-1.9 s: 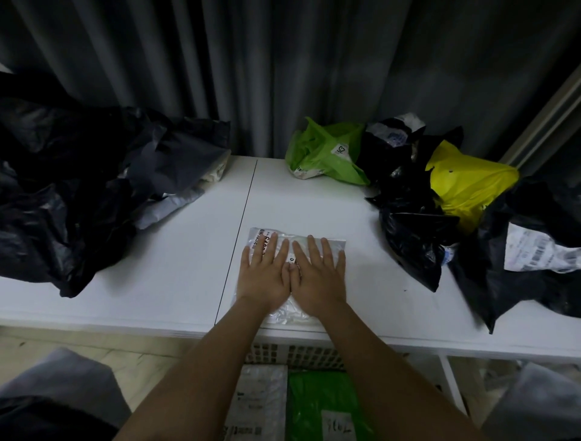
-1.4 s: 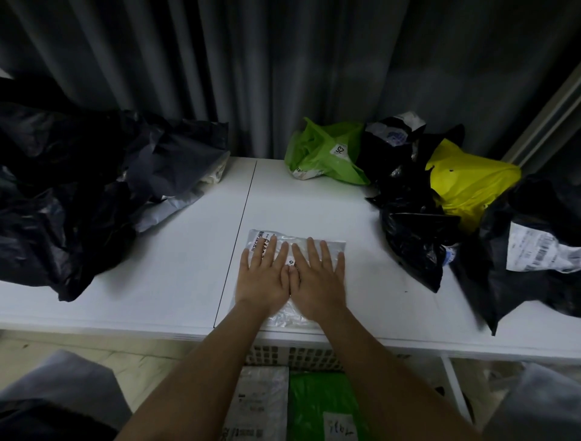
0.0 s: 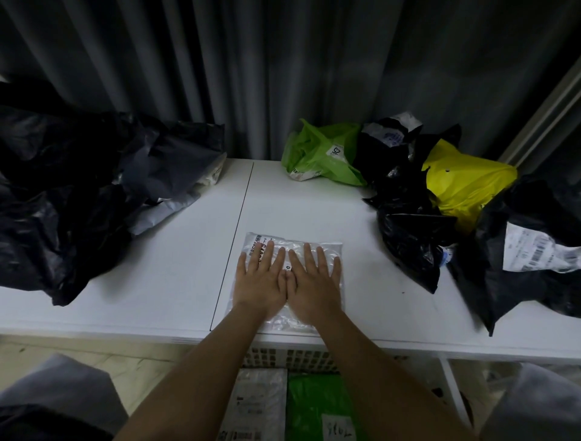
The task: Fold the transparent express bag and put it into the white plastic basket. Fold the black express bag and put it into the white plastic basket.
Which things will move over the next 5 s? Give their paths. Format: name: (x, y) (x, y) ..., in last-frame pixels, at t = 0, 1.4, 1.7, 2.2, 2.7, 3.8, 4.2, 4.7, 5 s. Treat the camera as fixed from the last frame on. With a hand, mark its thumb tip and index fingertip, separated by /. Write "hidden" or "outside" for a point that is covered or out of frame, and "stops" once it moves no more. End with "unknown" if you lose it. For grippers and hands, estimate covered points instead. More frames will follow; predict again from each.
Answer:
transparent express bag: (289, 281) (293, 314) (305, 338) (289, 431) (263, 430) (265, 400) stops
glossy black express bag: (414, 246) (414, 246) (414, 246) (414, 246) (414, 246) (417, 238) (412, 231) (355, 218) (328, 230)
left hand: (284, 268)/(281, 242) (263, 297)/(230, 284) (265, 324)/(257, 322) (254, 374)/(260, 350) (238, 376)/(242, 362) (356, 247)/(352, 236) (359, 223)/(356, 215) (328, 237)/(324, 186) (328, 228)/(288, 183)
right hand: (289, 271)/(291, 245) (303, 295)/(324, 277) (327, 322)/(352, 295) (330, 431)/(326, 423) (298, 424)/(310, 403) (393, 263)/(409, 237) (383, 254)/(394, 236) (395, 239)/(386, 223) (391, 250)/(368, 238)

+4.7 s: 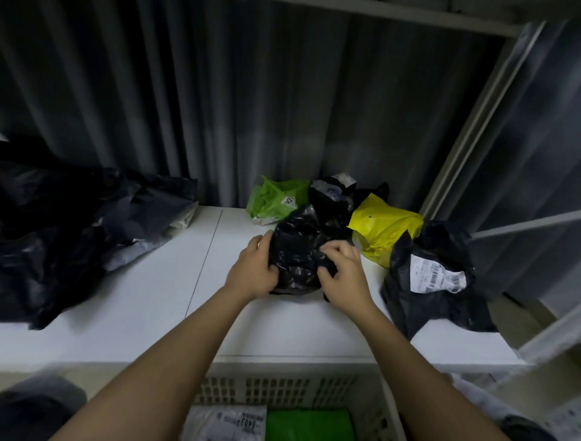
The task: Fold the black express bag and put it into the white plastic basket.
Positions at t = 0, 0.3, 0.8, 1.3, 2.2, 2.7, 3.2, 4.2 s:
glossy black express bag: (300, 253) (275, 262) (239, 275) (244, 276) (253, 271) (244, 280) (253, 300) (253, 310)
left hand: (274, 267)/(272, 227) (268, 256)/(241, 224) (196, 253)/(207, 242) (164, 244)/(167, 240) (168, 300)/(165, 296) (173, 312)/(170, 313) (201, 298)/(189, 275) (245, 300)/(238, 275)
right hand: (324, 266)/(318, 254) (316, 273)/(299, 264) (272, 257)/(269, 246) (308, 257)/(308, 252) (328, 268)/(351, 258) (301, 313)/(318, 298) (294, 302)/(308, 280) (253, 306)/(268, 277)

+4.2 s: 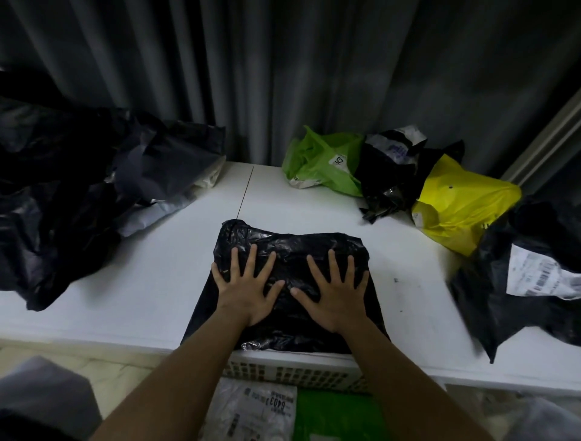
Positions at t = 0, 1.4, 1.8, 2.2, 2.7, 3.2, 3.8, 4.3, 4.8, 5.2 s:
glossy black express bag: (289, 289) (294, 249) (285, 301) (281, 300) (283, 301) (282, 301) (284, 297) (284, 297) (286, 296) (281, 346)
left hand: (282, 281)/(274, 250) (222, 285)/(239, 255) (253, 316)/(244, 291) (281, 281)/(264, 247) (283, 279)/(271, 246) (281, 278)/(271, 249) (284, 292)/(272, 261) (279, 308)/(270, 274) (246, 283)/(227, 258) (217, 306)/(227, 279)
right hand: (292, 290)/(309, 254) (354, 316)/(347, 311) (326, 316)/(340, 324) (292, 280)/(306, 247) (287, 279)/(300, 248) (287, 283)/(298, 251) (287, 315)/(298, 274) (291, 328)/(302, 283) (324, 305)/(339, 279) (320, 312)/(331, 287)

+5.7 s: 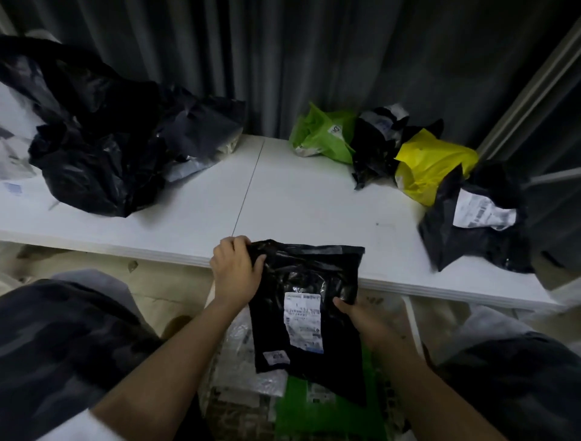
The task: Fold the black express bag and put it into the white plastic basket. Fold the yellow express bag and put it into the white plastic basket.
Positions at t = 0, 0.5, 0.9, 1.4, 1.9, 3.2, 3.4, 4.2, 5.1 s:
glossy black express bag: (306, 314) (330, 390) (328, 392) (323, 336) stops
matte black express bag with 3004 sticker: (477, 220) (477, 220) (477, 220) (477, 220) (478, 225) (303, 233) (301, 231) (298, 223) (296, 215)
left hand: (261, 259)/(245, 250) (284, 319)/(279, 311) (298, 324)/(292, 336) (347, 276)/(341, 284) (384, 204)/(379, 209) (245, 187)/(252, 196) (237, 187)/(242, 192) (282, 178)/(277, 170) (295, 189)/(289, 173)
right hand: (330, 301)/(330, 297) (363, 350)/(362, 349) (362, 363)/(373, 344) (378, 272)/(382, 285) (427, 216)/(443, 209) (349, 191)/(352, 183) (356, 208)/(370, 207) (364, 205)/(367, 200) (302, 189)/(307, 170)

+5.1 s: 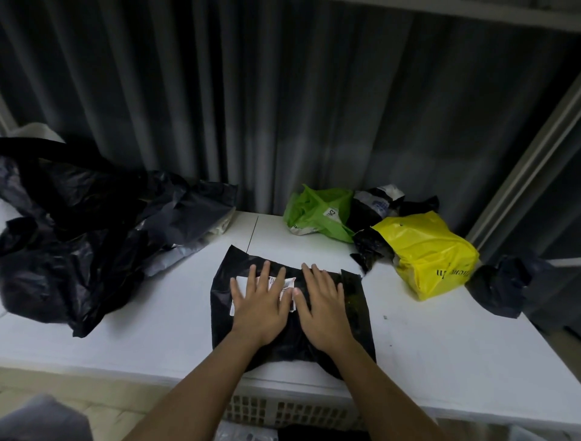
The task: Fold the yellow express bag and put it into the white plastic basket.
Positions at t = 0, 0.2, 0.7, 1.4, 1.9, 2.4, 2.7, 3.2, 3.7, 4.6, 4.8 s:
matte black express bag with 3004 sticker: (292, 311) (290, 311) (288, 314) (288, 317) (289, 318) (289, 318) (290, 316) (289, 328) (305, 338) (305, 326) (307, 327)
left hand: (290, 287)/(283, 265) (284, 288)/(281, 268) (285, 297)/(280, 277) (285, 305)/(277, 280) (284, 309)/(277, 285) (284, 308)/(276, 285) (289, 331)/(271, 312) (209, 379)/(221, 366) (230, 377)/(217, 344) (224, 255)/(230, 252) (259, 254)/(245, 238)
right hand: (298, 290)/(303, 262) (290, 290)/(300, 263) (288, 298)/(296, 275) (298, 310)/(302, 279) (294, 313)/(296, 285) (291, 310)/(295, 287) (301, 343)/(302, 314) (374, 412)/(352, 376) (356, 396)/(382, 391) (379, 288)/(385, 284) (366, 277)/(381, 267)

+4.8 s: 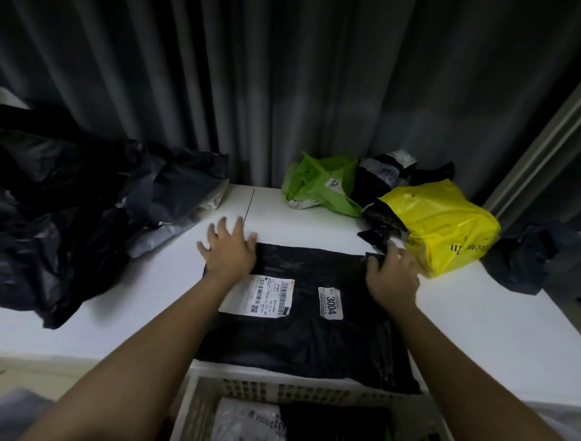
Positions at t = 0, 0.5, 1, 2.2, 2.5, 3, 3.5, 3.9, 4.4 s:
matte black express bag with 3004 sticker: (307, 311) (296, 314) (298, 312) (293, 310) (296, 312) (297, 316) (294, 315) (291, 309) (290, 312)
left hand: (253, 231)/(238, 214) (296, 303)/(285, 271) (295, 304)/(283, 275) (311, 334)/(301, 299) (311, 338)/(299, 297) (295, 329)/(280, 290) (288, 313)/(265, 272) (299, 300)/(282, 261) (298, 297)/(280, 264)
right hand: (373, 254)/(390, 242) (308, 299)/(314, 264) (306, 300)/(313, 268) (306, 302)/(316, 271) (309, 338)/(319, 295) (314, 342)/(321, 300) (306, 317)/(323, 270) (295, 306)/(309, 265) (300, 302)/(308, 270)

